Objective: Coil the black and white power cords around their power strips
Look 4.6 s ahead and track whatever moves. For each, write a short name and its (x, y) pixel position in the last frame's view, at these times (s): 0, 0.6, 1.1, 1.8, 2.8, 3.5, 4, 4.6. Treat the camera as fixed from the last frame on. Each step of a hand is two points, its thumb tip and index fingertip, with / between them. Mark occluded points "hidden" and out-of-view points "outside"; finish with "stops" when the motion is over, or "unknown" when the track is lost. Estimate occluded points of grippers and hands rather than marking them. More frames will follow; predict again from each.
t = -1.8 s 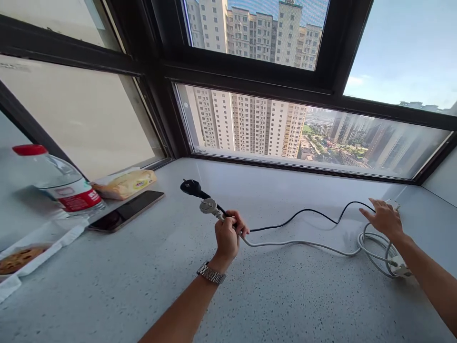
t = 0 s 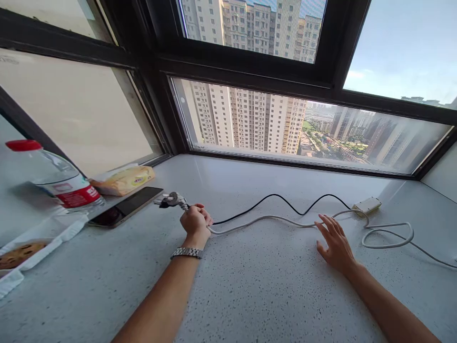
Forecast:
white power strip with white cord: (454, 262) (394, 236) (399, 243) outside outside outside outside outside
cream power strip with black cord: (366, 207) (366, 207) (372, 207) (372, 208) (361, 213) (339, 213) (319, 208) (329, 212)
left hand: (202, 207)/(199, 207) (208, 208)/(206, 206) (207, 206)/(207, 206) (314, 236)/(311, 210) (337, 148)/(320, 148) (256, 202)/(252, 210) (246, 202)/(243, 206) (259, 205)/(255, 225)
right hand: (323, 237)/(317, 220) (314, 217)/(302, 205) (355, 214)/(359, 223) (334, 219)/(334, 223) (291, 230)/(288, 247) (367, 261)/(378, 269) (400, 260)/(409, 273) (372, 193)/(381, 199)

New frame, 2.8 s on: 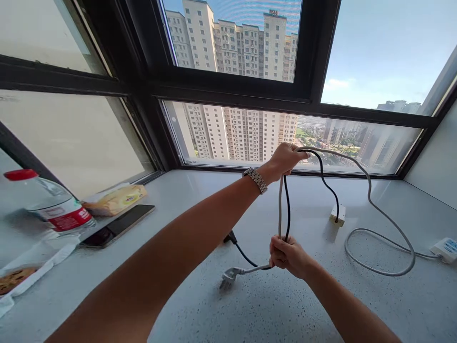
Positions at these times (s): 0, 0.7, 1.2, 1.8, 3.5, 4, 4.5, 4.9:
white power strip with white cord: (446, 250) (443, 250) (441, 249) (433, 249) (348, 253) (352, 255) (422, 249) (434, 249)
cream power strip with black cord: (338, 215) (325, 216) (309, 213) (317, 216) (296, 236) (304, 237) (298, 237) (298, 238)
left hand: (312, 159)/(297, 159) (246, 213)/(242, 221) (237, 213)/(234, 217) (248, 215)/(245, 234) unknown
right hand: (275, 236)/(275, 252) (352, 260)/(362, 267) (386, 258)/(396, 269) (354, 195)/(364, 200) (276, 200)/(265, 213) (272, 205)/(267, 210) (254, 248)/(251, 239) (338, 252)/(337, 238)

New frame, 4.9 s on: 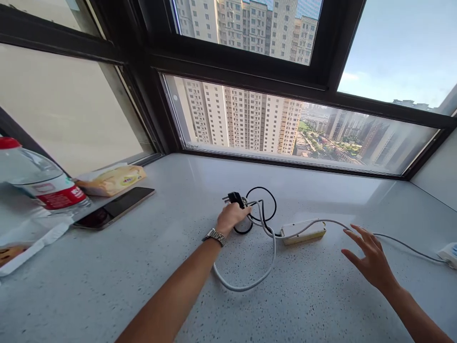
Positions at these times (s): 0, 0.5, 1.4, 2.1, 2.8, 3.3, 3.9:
white power strip with white cord: (449, 254) (434, 252) (354, 242) (334, 233) (303, 209) (268, 200) (268, 198)
cream power strip with black cord: (303, 232) (303, 233) (273, 213) (263, 209) (263, 210) (260, 212) (257, 207)
left hand: (251, 208)/(241, 212) (232, 243)/(232, 222) (277, 247)/(264, 210) (302, 244)/(289, 208) (294, 238)/(286, 209) (285, 229)/(290, 208) (285, 219)/(292, 205)
right hand: (343, 249)/(342, 235) (404, 240)/(413, 240) (301, 211)/(298, 210) (330, 223)/(340, 218) (305, 198)/(311, 198) (289, 187)/(282, 192) (326, 208)/(310, 207)

